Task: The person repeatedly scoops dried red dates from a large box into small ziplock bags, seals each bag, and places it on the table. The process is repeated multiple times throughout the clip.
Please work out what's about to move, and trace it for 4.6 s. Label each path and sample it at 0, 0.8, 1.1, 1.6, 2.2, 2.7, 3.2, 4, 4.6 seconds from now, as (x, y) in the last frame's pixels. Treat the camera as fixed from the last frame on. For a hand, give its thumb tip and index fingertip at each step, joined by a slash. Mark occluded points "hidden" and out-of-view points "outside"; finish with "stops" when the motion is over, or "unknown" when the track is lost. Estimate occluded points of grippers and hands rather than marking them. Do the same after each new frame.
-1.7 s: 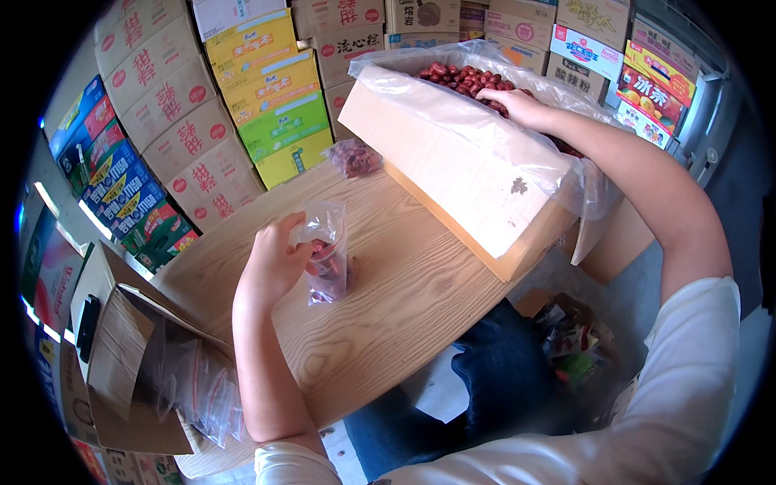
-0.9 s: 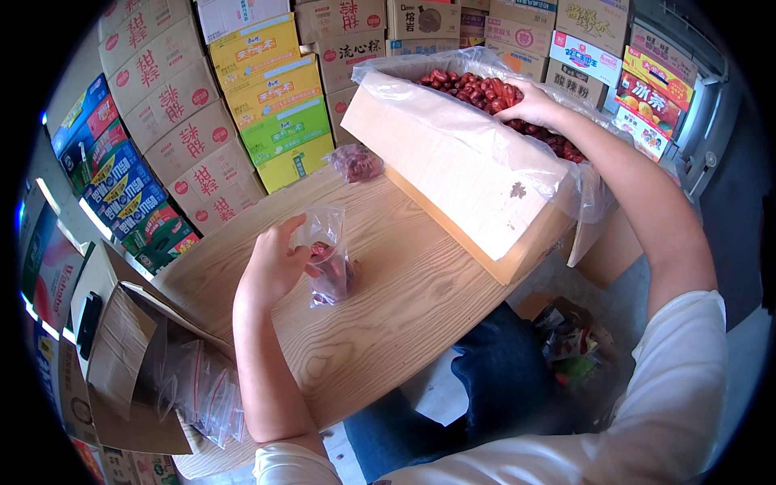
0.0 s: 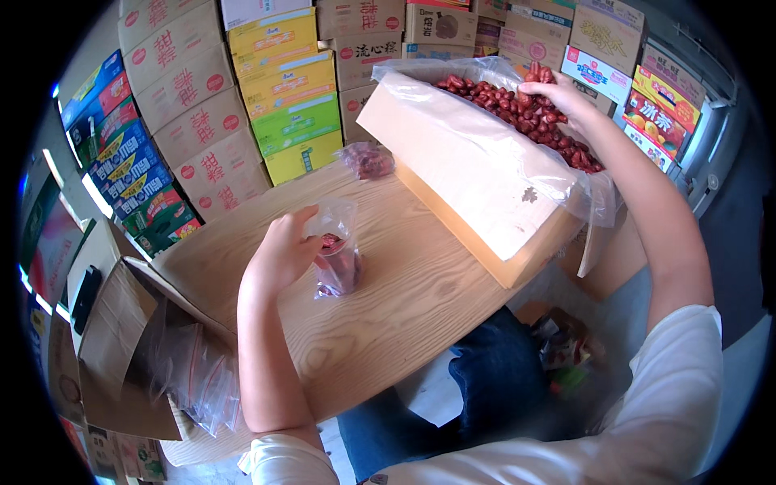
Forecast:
clear ziplock bag of red dates: (336, 255) (311, 251) (306, 253) (308, 251) (310, 248) (311, 247) (319, 241) (348, 250) (348, 249)
large handful of red dates: (538, 87) (294, 173) (284, 185) (289, 199) (296, 202) hidden hidden hidden hidden
left hand: (316, 242)/(316, 213) (299, 209)/(294, 192) (290, 207)/(282, 192) (289, 209)/(284, 198) (289, 213)/(284, 199) (290, 215)/(283, 197) (305, 217)/(301, 187) (320, 237)/(330, 205) (321, 234)/(327, 205)
right hand: (520, 84)/(528, 77) (271, 163)/(285, 158) (272, 169)/(286, 163) (277, 170)/(284, 173) (304, 154)/(296, 163) (286, 145)/(274, 168) (297, 63)/(303, 85) (496, 124)/(490, 117) (507, 138)/(504, 142)

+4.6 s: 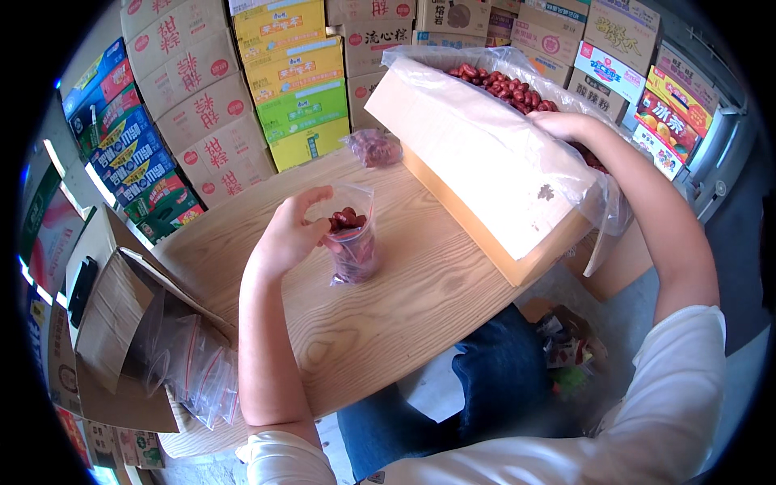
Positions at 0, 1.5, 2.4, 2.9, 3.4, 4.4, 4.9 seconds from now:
clear ziplock bag of red dates: (352, 240) (351, 239) (350, 241) (350, 241) (353, 240) (319, 234) (314, 226)
small handful of red dates: hidden hidden hidden (567, 131) (536, 66) (315, 197) hidden
left hand: (323, 224)/(331, 193) (320, 225)/(330, 195) (320, 224)/(330, 195) (322, 224)/(331, 196) (329, 220)/(330, 192) (296, 206)/(297, 186) (277, 202)/(268, 178)
right hand: (520, 129)/(517, 134) (556, 172)/(537, 156) (556, 138)/(554, 142) (564, 145)/(564, 134) (503, 47)/(508, 51) (297, 167)/(305, 166) (330, 173)/(342, 177)

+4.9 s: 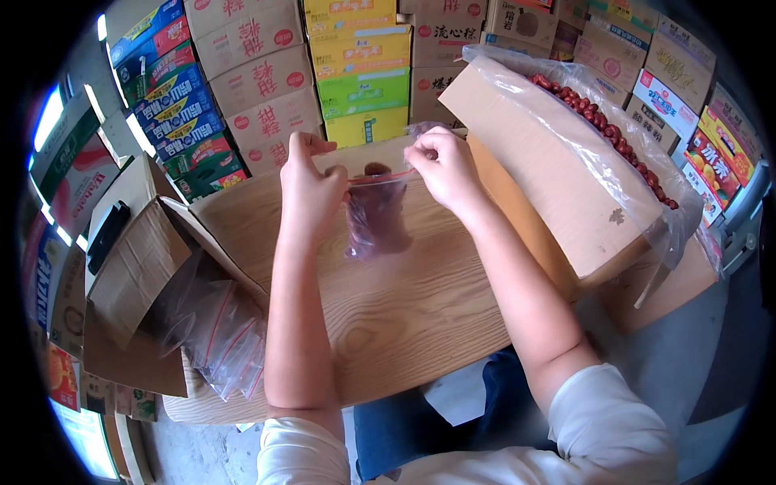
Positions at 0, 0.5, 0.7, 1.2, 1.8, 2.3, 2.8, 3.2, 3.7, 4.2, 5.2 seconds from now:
clear ziplock bag of red dates: (377, 209) (377, 225) (377, 223) (390, 194) (361, 199) (372, 208) (375, 211) (377, 210) (367, 213) (383, 219) (372, 238)
left hand: (344, 177)/(336, 151) (337, 193)/(344, 158) (341, 183)/(343, 151) (406, 259)/(374, 204) (377, 248)/(353, 219) (385, 253)/(362, 222) (393, 256)/(372, 222) (386, 260)/(365, 231) (384, 246)/(356, 216) (391, 251)/(364, 215) (388, 250)/(341, 201)
right hand: (402, 158)/(413, 164) (376, 263)/(384, 189) (372, 263)/(381, 192) (395, 234)/(396, 171) (377, 261)/(370, 223) (381, 263)/(374, 203) (382, 241)/(381, 200) (384, 237)/(383, 188) (393, 216)/(396, 176) (429, 179)/(430, 179) (403, 196)/(402, 195)

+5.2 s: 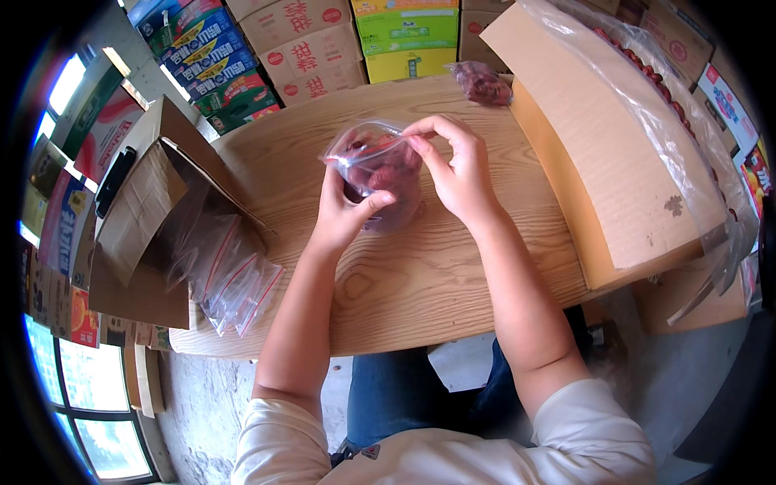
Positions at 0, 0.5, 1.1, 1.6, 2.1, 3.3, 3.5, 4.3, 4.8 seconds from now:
left hand: (398, 193)/(355, 135) (378, 171)/(356, 139) (358, 159)/(354, 137) (355, 158)/(355, 148) (358, 159)/(359, 153) (329, 160)/(333, 156) (334, 158)/(335, 158) (347, 157)/(345, 155) (353, 157)/(351, 154)
right hand: (419, 132)/(418, 131) (417, 136)/(416, 130) (420, 134)/(424, 130) (421, 135)/(423, 130) (410, 141)/(412, 136) (402, 151)/(404, 148) (405, 150)/(407, 144) (401, 153)/(401, 148) (402, 152)/(400, 145)

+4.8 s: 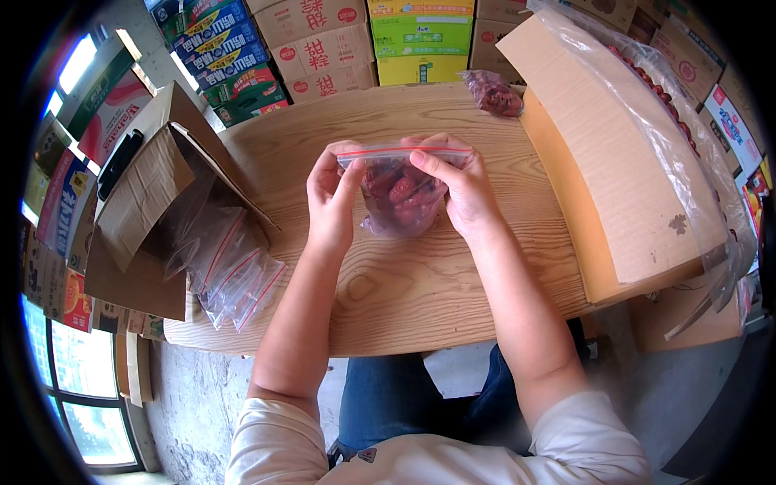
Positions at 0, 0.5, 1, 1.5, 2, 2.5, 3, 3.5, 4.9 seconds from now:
left hand: (366, 157)/(363, 154) (376, 168)/(374, 166) (382, 170)/(379, 169) (382, 170)/(379, 168) (385, 172)/(384, 172) (371, 164)/(366, 165) (355, 151)/(348, 162) (346, 149)/(344, 155) (382, 165)/(371, 148)
right hand: (415, 156)/(413, 148) (402, 170)/(407, 159) (401, 170)/(405, 165) (400, 172)/(404, 168) (399, 173)/(403, 167) (404, 166)/(410, 161) (427, 148)/(433, 149) (441, 140)/(445, 140) (397, 176)/(395, 160)

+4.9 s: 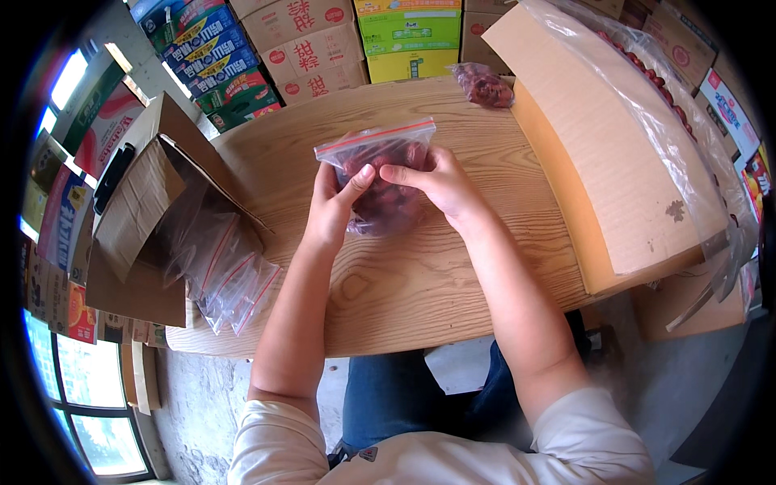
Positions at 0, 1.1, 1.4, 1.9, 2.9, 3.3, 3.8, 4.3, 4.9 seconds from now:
clear ziplock bag of red dates: (382, 178) (381, 179) (370, 174) (410, 178) (438, 87) stops
empty clear ziplock bag: hidden hidden hidden hidden (215, 256) (215, 256) (215, 256) (213, 221) (476, 168)
left hand: (368, 163)/(359, 147) (384, 174)/(373, 161) (360, 155)/(360, 153) (342, 160)/(343, 158) (350, 175)/(356, 165) (368, 171)/(374, 165) (390, 177)/(385, 173) (408, 183)/(402, 165) (429, 180)/(437, 120)
right hand: (384, 174)/(383, 158) (382, 175)/(384, 151) (375, 195)/(380, 163) (420, 152)/(464, 126) (437, 94)/(416, 79) (391, 108)/(380, 87) (258, 255)/(247, 245) (233, 198)/(233, 195) (527, 83)/(522, 76)

